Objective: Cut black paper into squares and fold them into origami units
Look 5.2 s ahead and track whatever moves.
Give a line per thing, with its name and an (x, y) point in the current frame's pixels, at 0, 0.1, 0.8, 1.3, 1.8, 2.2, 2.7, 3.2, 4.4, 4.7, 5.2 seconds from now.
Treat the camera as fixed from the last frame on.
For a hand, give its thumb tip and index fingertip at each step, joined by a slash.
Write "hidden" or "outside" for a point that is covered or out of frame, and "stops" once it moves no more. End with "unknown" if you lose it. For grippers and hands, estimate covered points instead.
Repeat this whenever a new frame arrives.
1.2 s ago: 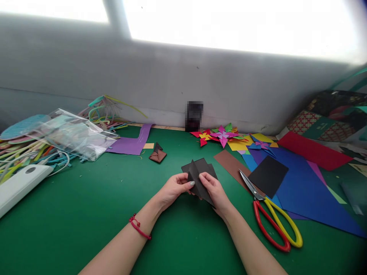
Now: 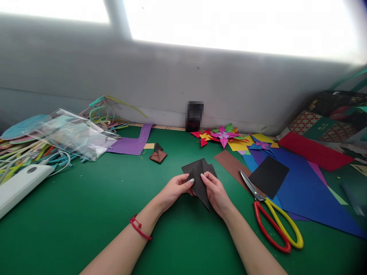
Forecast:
black paper square: (199, 183) (197, 185) (197, 182) (198, 184) (198, 179) (195, 177) (186, 162) (184, 164) (192, 192) stops
stack of black paper squares: (208, 169) (208, 169) (208, 169) (208, 169) (208, 169) (208, 169) (208, 169) (200, 174) (202, 169) stops
left hand: (195, 181)/(199, 184) (194, 181)/(200, 183) (198, 191)/(200, 192) (195, 182)/(196, 187) (191, 175)/(191, 176) (189, 173)/(191, 169) (177, 166)/(175, 159) (175, 167)/(174, 161) (182, 188)/(186, 183) (183, 190)/(187, 184) (184, 191)/(189, 190)
right hand: (203, 176)/(203, 182) (201, 178)/(201, 185) (201, 177)/(198, 186) (200, 179)/(199, 182) (198, 178)/(194, 187) (207, 174)/(203, 172) (218, 175)/(212, 176) (208, 180)/(200, 186) (206, 206)/(201, 201) (203, 204)/(198, 197) (208, 203)/(200, 200)

